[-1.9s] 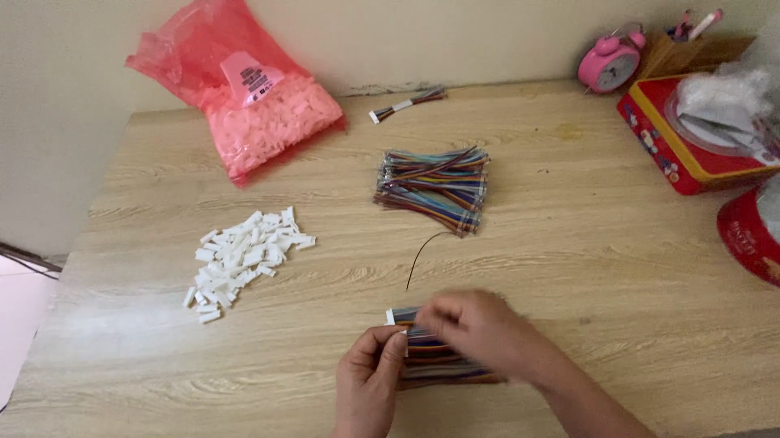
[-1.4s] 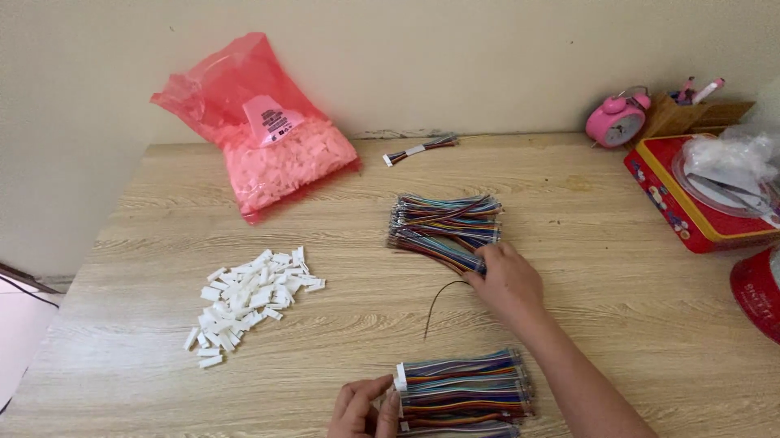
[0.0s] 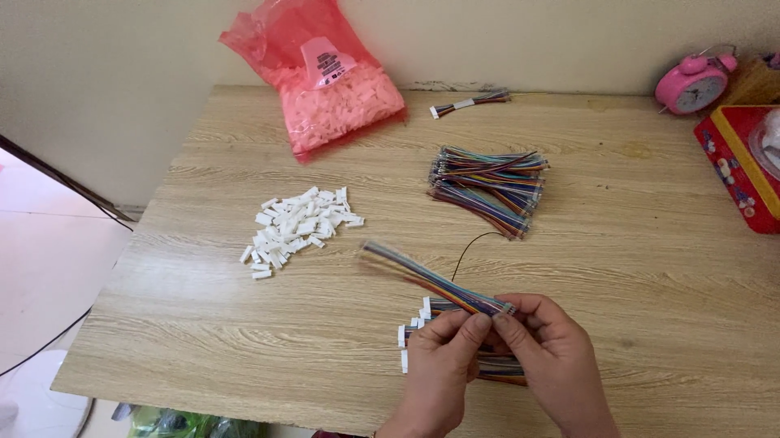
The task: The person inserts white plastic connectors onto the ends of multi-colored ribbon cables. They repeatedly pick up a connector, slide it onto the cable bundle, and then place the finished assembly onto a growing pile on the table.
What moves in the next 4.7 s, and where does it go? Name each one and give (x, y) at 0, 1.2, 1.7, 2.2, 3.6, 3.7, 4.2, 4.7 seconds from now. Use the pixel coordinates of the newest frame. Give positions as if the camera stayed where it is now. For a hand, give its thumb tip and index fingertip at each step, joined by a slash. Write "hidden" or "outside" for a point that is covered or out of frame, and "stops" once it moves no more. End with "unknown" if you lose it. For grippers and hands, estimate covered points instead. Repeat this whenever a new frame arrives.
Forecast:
multi-colored wire bundle: (436, 281) (438, 280) (431, 290) (435, 296) (474, 325) (483, 329) (492, 333) (501, 336)
left hand: (481, 318)/(489, 325) (470, 318)/(478, 325) (466, 314)/(476, 324) (452, 305)/(457, 319) (449, 316)/(454, 331) (451, 315)/(457, 322) stops
right hand: (504, 319)/(497, 306) (495, 326)/(493, 311) (492, 333)/(488, 319) (498, 336)/(495, 322) (464, 331)/(455, 329) (464, 332)/(459, 327) (475, 335)/(467, 333) (473, 332)/(476, 327)

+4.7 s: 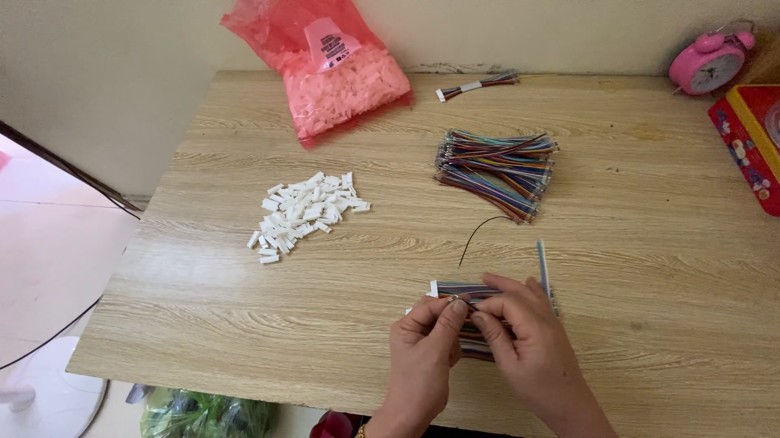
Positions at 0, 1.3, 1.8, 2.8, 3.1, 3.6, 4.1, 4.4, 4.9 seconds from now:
multi-colored wire bundle: (506, 319) (492, 318) (512, 319) (522, 329) (521, 335) (536, 345) (544, 345) stops
white plastic connector: hidden hidden hidden (369, 271) (443, 308) (457, 315) (459, 319) stops
left hand: (458, 306)/(468, 307) (441, 299)/(453, 310) (367, 254)/(364, 252) (370, 279)/(371, 265) (438, 312)/(438, 298) (450, 315)/(460, 297) (451, 319)/(462, 300) stops
right hand: (478, 316)/(481, 312) (467, 320)/(460, 325) (486, 318)/(485, 319) (486, 326)/(486, 335) (482, 331)/(482, 341) (480, 332)/(489, 347) (479, 333)/(490, 341) (487, 335)/(493, 344) (487, 337)/(496, 350)

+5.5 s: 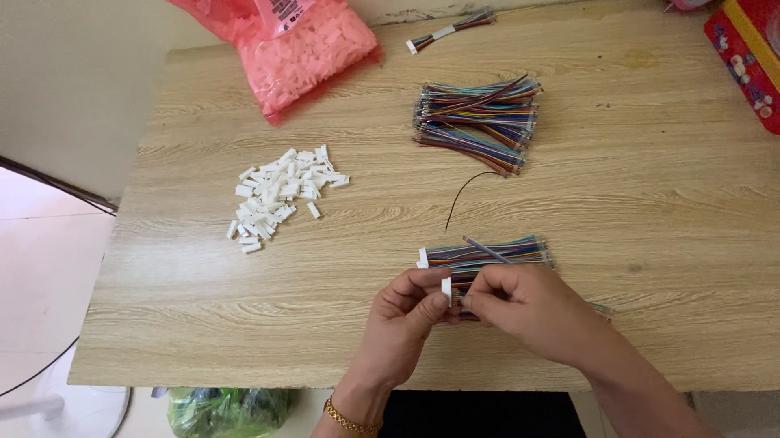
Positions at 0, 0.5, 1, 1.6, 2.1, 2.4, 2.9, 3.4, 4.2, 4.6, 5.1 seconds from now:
multi-colored wire bundle: (531, 304) (545, 304) (547, 303) (551, 301) (543, 299) (535, 297) (484, 280) (467, 283) (453, 261) (446, 259) (447, 256)
white plastic connector: (446, 290) (450, 287) (451, 287) (459, 289) (456, 286) (454, 289) (417, 278) (381, 270) (398, 261) (412, 263) (406, 251)
left hand: (443, 294)/(448, 274) (445, 290)/(452, 270) (446, 292)/(453, 273) (458, 298)/(462, 280) (453, 293)/(458, 277) (451, 295)/(458, 280) (418, 287)/(422, 268) (378, 278)/(377, 255) (493, 280)/(491, 269) (487, 274)/(491, 277) (482, 273)/(486, 281)
right hand: (469, 301)/(483, 316) (472, 300)/(481, 300) (471, 301)/(482, 301) (474, 305)/(481, 303) (463, 305)/(474, 299) (465, 308)/(470, 305) (492, 285)/(484, 269) (518, 280)/(515, 289) (506, 278)/(496, 280) (510, 276)/(498, 277) (500, 279)/(500, 280)

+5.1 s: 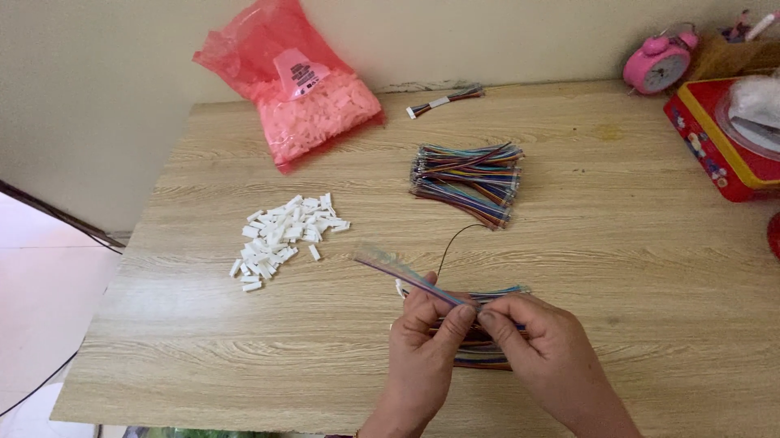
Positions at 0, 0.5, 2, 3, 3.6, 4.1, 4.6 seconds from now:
multi-colored wire bundle: (439, 294) (439, 298) (484, 332) (495, 332) (503, 336) (500, 337) (496, 341)
white plastic connector: (401, 288) (405, 297) hidden (437, 302) (448, 302) hidden hidden
left hand: (471, 311)/(475, 318) (459, 308)/(464, 314) (442, 307)/(450, 312) (459, 317)/(463, 325) (457, 319)/(464, 318) (449, 315)/(461, 316) (448, 317)/(458, 327)
right hand: (487, 317)/(487, 318) (488, 326)/(489, 331) (468, 326)/(474, 328) (480, 330)/(474, 317) (480, 330)/(485, 321) (484, 330)/(483, 339) (481, 337)/(482, 350)

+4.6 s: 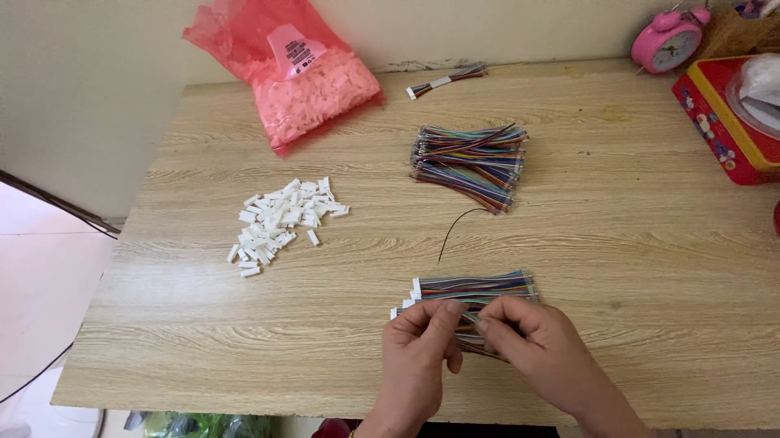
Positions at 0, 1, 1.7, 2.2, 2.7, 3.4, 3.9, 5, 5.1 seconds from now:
multi-colored wire bundle: (500, 328) (504, 336) (506, 338) (513, 338) (514, 337) (516, 337) (520, 341) stops
white plastic connector: hidden (435, 329) (440, 324) (445, 325) (447, 323) (447, 323) (449, 323) stops
left hand: (451, 304)/(462, 314) (427, 317)/(428, 303) (438, 315)/(443, 326) (435, 311)/(445, 322) (439, 312)/(447, 324) (440, 311)/(449, 326) (444, 315)/(458, 321) (451, 324)/(462, 326) (449, 323)/(460, 323)
right hand: (484, 324)/(486, 337) (481, 314)/(480, 320) (471, 326)/(477, 332) (468, 329)/(479, 335) (469, 327)/(478, 329) (470, 324)/(477, 332) (471, 328)/(479, 331) stops

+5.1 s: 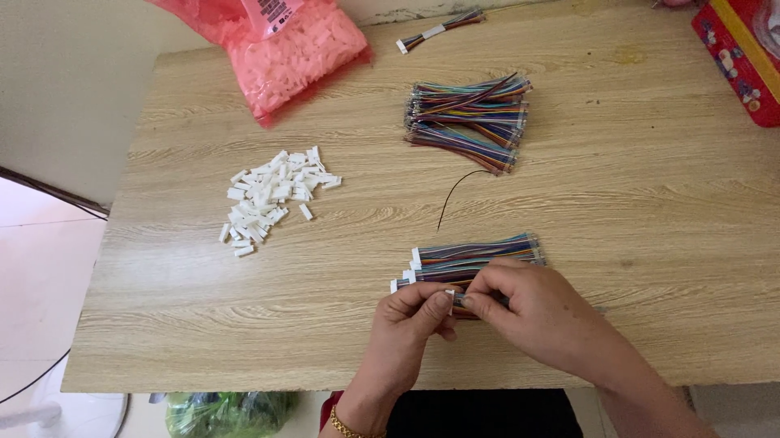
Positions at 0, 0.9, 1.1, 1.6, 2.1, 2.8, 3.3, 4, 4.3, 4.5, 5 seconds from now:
multi-colored wire bundle: (526, 307) (531, 308) (534, 312) (509, 298) (490, 293) (489, 285) hidden hidden hidden hidden hidden
white plastic connector: (450, 299) (449, 300) (452, 300) (441, 295) (434, 287) (425, 281) hidden hidden hidden hidden hidden
multi-colored wire bundle: hidden hidden hidden hidden (468, 153) (468, 153) (428, 221) (420, 248) (419, 251) (426, 252) (426, 252)
left hand: (446, 295)/(458, 294) (446, 293)/(456, 301) (451, 297)/(458, 304) (434, 288)/(446, 291) (432, 285)/(441, 284) (416, 300)/(412, 280) (451, 267)/(482, 251) (453, 265)/(467, 270) (446, 261)/(457, 276) (438, 260)/(448, 269) (438, 260)/(457, 257)
right hand: (468, 305)/(477, 297) (463, 301)/(474, 297) (464, 301)/(472, 297) (455, 293)/(465, 296) (460, 258)/(464, 262) (528, 148)/(536, 151) (502, 277)/(501, 252) (501, 270)/(490, 274) (500, 272)/(487, 277) (502, 272)/(492, 282) (501, 279)/(501, 290)

